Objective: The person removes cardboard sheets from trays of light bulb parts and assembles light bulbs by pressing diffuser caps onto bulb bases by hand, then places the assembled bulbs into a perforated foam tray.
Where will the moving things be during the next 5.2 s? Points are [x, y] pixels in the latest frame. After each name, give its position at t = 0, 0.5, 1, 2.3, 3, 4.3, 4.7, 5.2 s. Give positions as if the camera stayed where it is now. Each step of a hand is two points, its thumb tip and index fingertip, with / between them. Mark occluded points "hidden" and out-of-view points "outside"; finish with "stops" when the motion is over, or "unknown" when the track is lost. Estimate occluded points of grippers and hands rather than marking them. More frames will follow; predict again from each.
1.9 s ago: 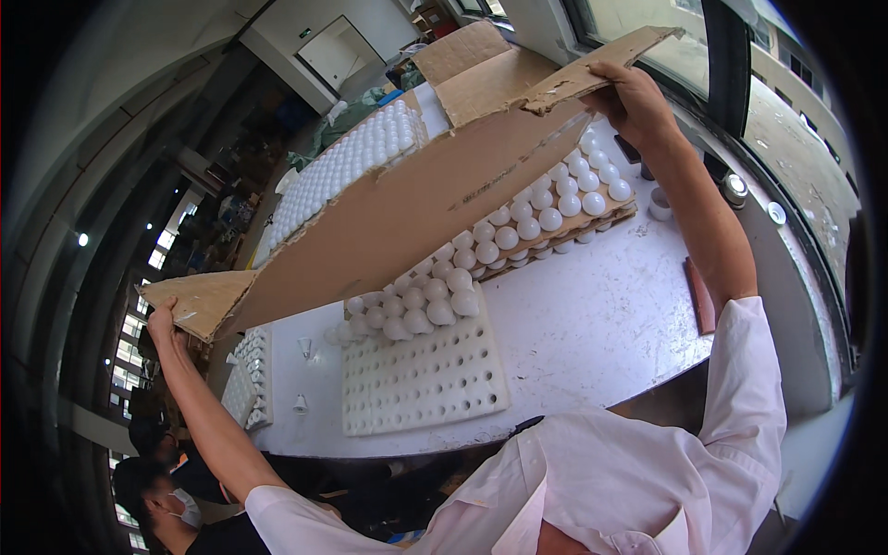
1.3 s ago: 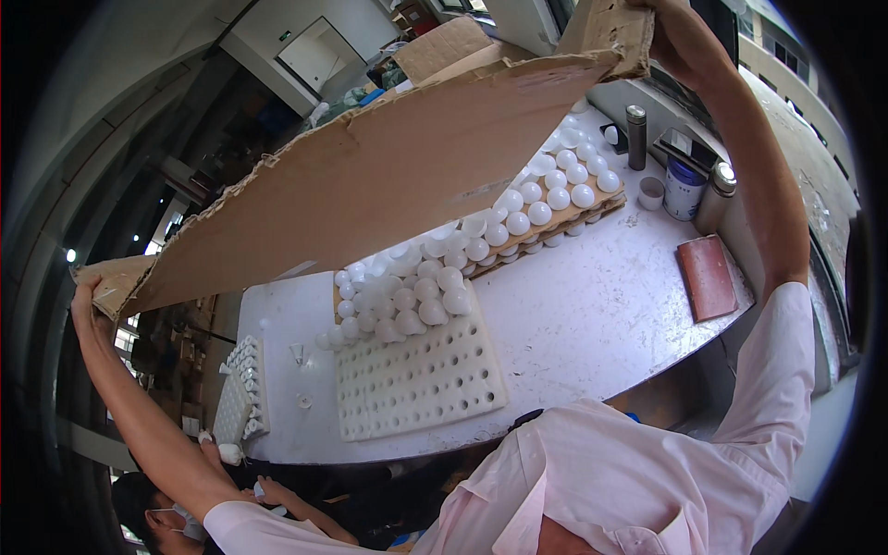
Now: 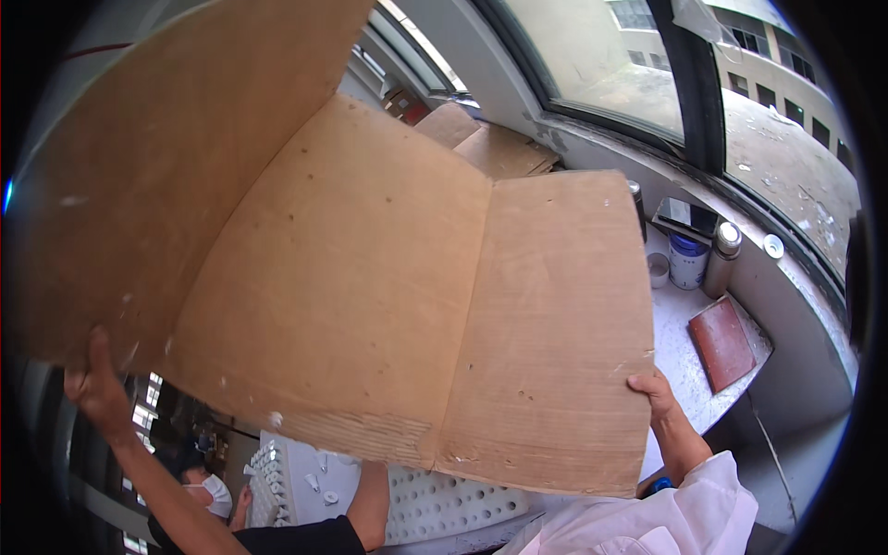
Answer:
large folded cardboard sheet: [340, 271] [459, 194] [480, 132] [445, 223] stops
white dome diffuser cap: hidden hidden [445, 363] [603, 367] [578, 437] [569, 460] [564, 475] [558, 492]
white LED bulb base: [330, 498] [330, 498] [330, 498] [330, 498] [351, 505] [526, 479] [524, 488] [521, 499]
left hand: [98, 334]/[92, 319] [271, 176]/[256, 170] [433, 366]/[431, 357] [347, 500]/[338, 496] [348, 507]/[342, 499] [530, 495]/[534, 484] [533, 501]/[533, 491] [537, 514]/[534, 499]
right hand: [626, 384]/[608, 364] [658, 278]/[648, 255] [482, 154]/[485, 154] [583, 389]/[569, 358] [535, 462]/[545, 426] [552, 487]/[539, 448] [554, 496]/[530, 463] [547, 509]/[520, 481]

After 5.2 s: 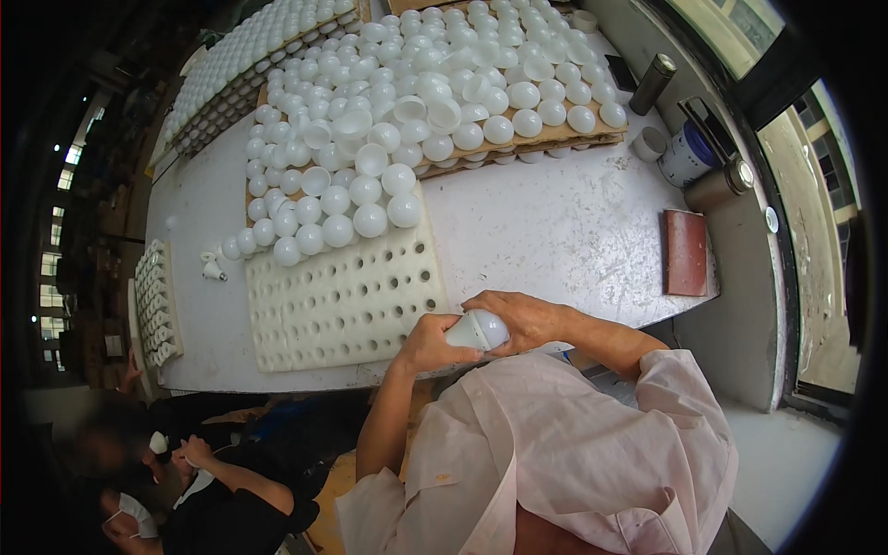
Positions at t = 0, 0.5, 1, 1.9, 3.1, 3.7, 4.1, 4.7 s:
white dome diffuser cap: [487, 329] [491, 342] [468, 266] [417, 266] stops
white LED bulb base: [459, 333] [464, 345] [446, 280] hidden hidden hidden hidden hidden
white dome diffuser cap: hidden hidden hidden [508, 84] [446, 247] [419, 281] [368, 272] [348, 274]
left hand: [478, 357]/[472, 334] [486, 364]/[475, 345] [436, 328]/[439, 325] [406, 351]/[400, 341] [434, 237]/[422, 224] [409, 273]/[401, 274] [304, 256]/[304, 250] [229, 266]/[220, 277]
right hand: [490, 353]/[464, 307] [481, 361]/[468, 335] [461, 289]/[464, 244] [496, 89]/[509, 64] [456, 276]/[438, 230] [413, 309]/[412, 269] [360, 293]/[370, 260] [337, 291]/[362, 249]

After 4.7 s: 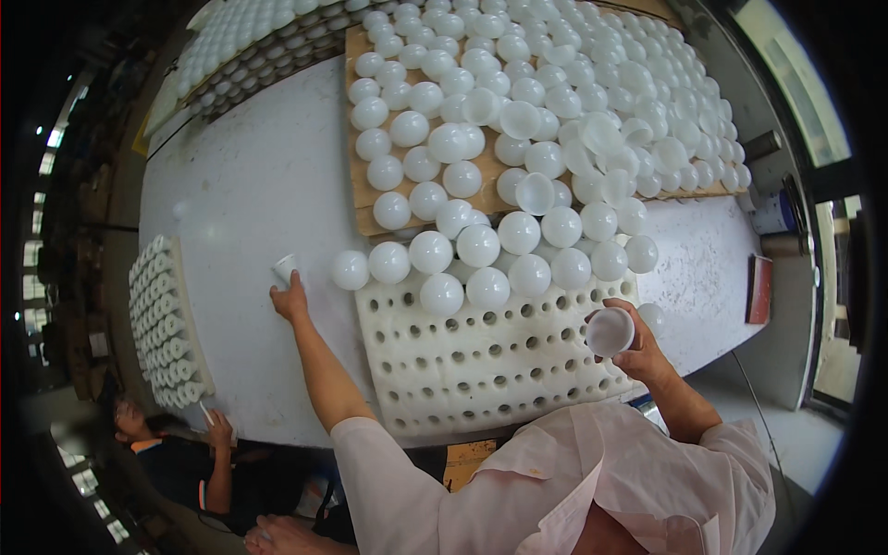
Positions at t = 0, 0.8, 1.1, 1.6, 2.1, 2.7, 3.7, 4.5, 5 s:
white dome diffuser cap: [609, 332] [639, 340] [690, 362] [725, 365] [721, 358] [703, 368] [697, 366] [711, 364] [698, 377]
white LED bulb base: [286, 269] [477, 337] [633, 387] [697, 395] [705, 357] [701, 356] [688, 349] [684, 380] [678, 385]
left hand: [292, 273]/[274, 287] [513, 323]/[485, 290] [649, 362]/[638, 324] [700, 366]/[699, 344] [708, 355]/[701, 330] [697, 355]/[695, 337] [684, 353]/[682, 334] [680, 400]/[673, 369] [674, 405]/[667, 374]
right hand: [616, 358]/[608, 298] [619, 355]/[655, 324] [660, 367]/[716, 354] [700, 359]/[746, 367] [718, 379]/[715, 332] [696, 392]/[694, 349] [691, 390]/[686, 352] [702, 393]/[700, 346] [688, 400]/[688, 358]

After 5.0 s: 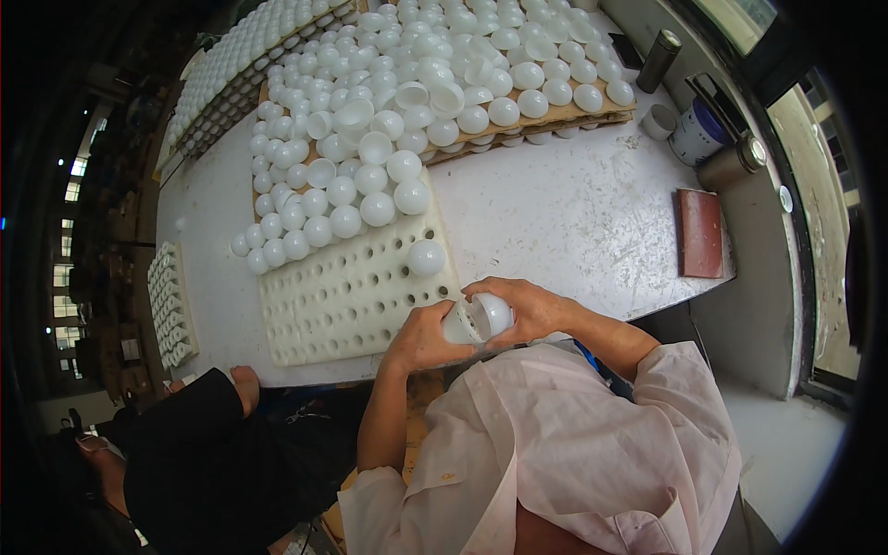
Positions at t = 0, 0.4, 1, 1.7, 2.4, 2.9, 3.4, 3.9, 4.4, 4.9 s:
white dome diffuser cap: [491, 316] [487, 324] [495, 329] [480, 289] [458, 301] [383, 268] stops
left hand: [470, 351]/[464, 316] [477, 351]/[467, 325] [488, 333]/[475, 325] [459, 284]/[481, 298] [474, 306]/[463, 290] [396, 269]/[383, 262] [387, 308]/[374, 300] [402, 310]/[388, 301] [402, 310]/[389, 300] [409, 306]/[394, 296]
right hand: [491, 347]/[465, 292] [489, 352]/[462, 302] [478, 341]/[465, 314] [472, 320]/[463, 259] [471, 321]/[458, 277] [500, 291]/[496, 267] [520, 251]/[519, 227] [526, 238]/[525, 214] [585, 124]/[601, 96] [590, 108]/[606, 88]

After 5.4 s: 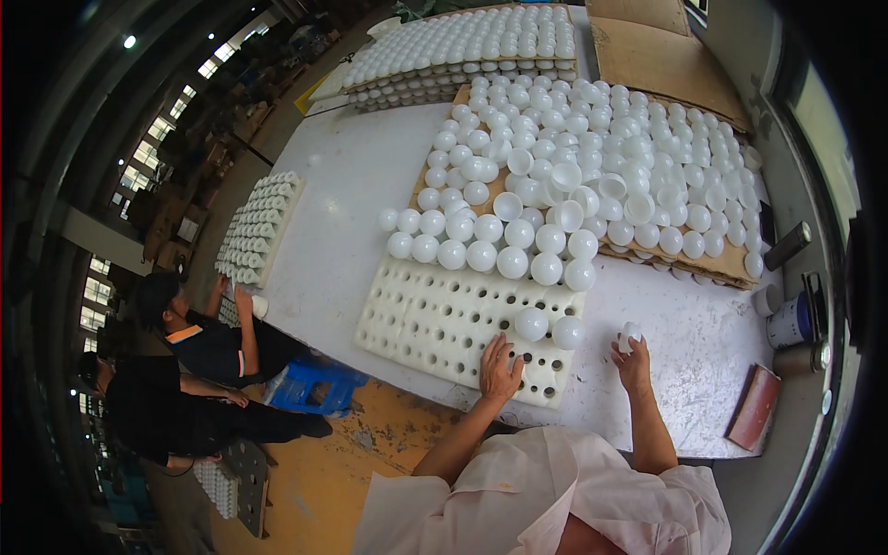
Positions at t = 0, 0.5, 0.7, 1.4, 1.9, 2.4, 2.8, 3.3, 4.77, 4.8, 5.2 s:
perforated white foam tray: [466, 319] [485, 318] [489, 317] [487, 318] [485, 312] [480, 315] [482, 318] [476, 325] [467, 317] stops
white dome diffuser cap: [630, 336] [611, 368] [598, 384] [604, 387] [599, 389] [595, 388] [609, 391] [561, 404] hidden hidden [460, 444]
left hand: [518, 359]/[511, 345] [386, 299]/[375, 295] [389, 298]/[387, 302] [381, 326]/[386, 311] [381, 359]/[373, 324] [387, 352]/[380, 325] [386, 357]/[376, 324] [383, 356]/[371, 321] [361, 274]/[350, 257] [363, 268]/[352, 252] [370, 256]/[362, 247]
right hand: [631, 340]/[630, 328] [625, 359]/[627, 355] [616, 373]/[621, 370] [625, 378]/[628, 374] [620, 378]/[613, 374] [617, 372]/[603, 366] [613, 381]/[627, 378] [556, 414]/[584, 380] [509, 440]/[518, 434] [486, 441]/[498, 436] [462, 450]/[493, 437]

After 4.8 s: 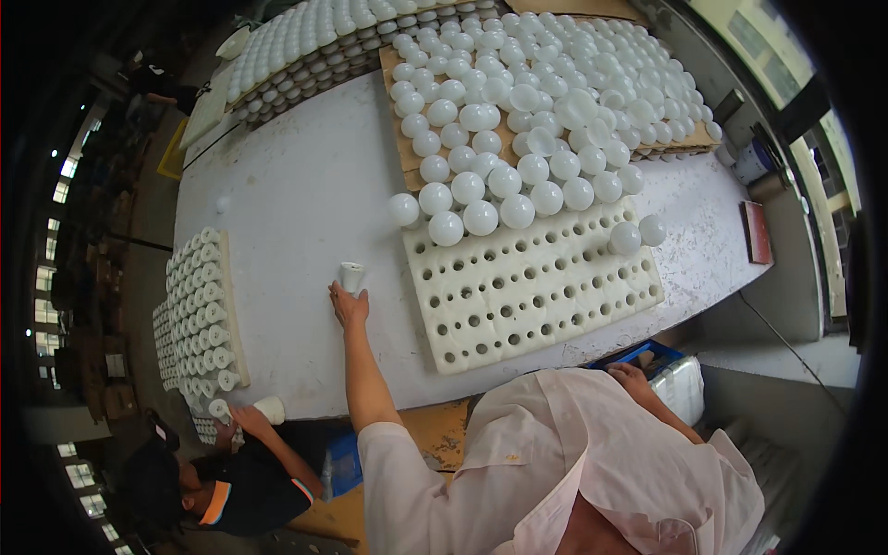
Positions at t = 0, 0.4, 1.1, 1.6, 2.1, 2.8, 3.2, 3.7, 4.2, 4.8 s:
white dome diffuser cap: hidden [628, 385] [558, 324] [548, 339] [537, 352] [532, 352] [541, 361] [523, 298] [423, 232] [413, 244]
white LED bulb base: [352, 277] [349, 268] [528, 346] [525, 355] [518, 361] [517, 356] [530, 367] [503, 324] hidden hidden
white LED bulb base: hidden hidden hidden hidden hidden [358, 334] [358, 334] [358, 334] [358, 334] [328, 352]
left hand: [363, 292]/[339, 282] [362, 275]/[345, 271] [541, 373]/[535, 345] [541, 381]/[533, 354] [534, 383]/[522, 367] [536, 365]/[520, 358] [541, 372]/[526, 358] [483, 338]/[488, 337] [354, 361]/[346, 333] [367, 363]/[349, 350]
right hand: [610, 376]/[609, 367] [617, 392]/[624, 365] [562, 361]/[550, 306] [557, 372]/[539, 326] [548, 380]/[524, 333] [545, 371]/[519, 333] [542, 376]/[531, 362] [519, 338]/[514, 295] [426, 256]/[400, 232] [592, 147]/[605, 137]

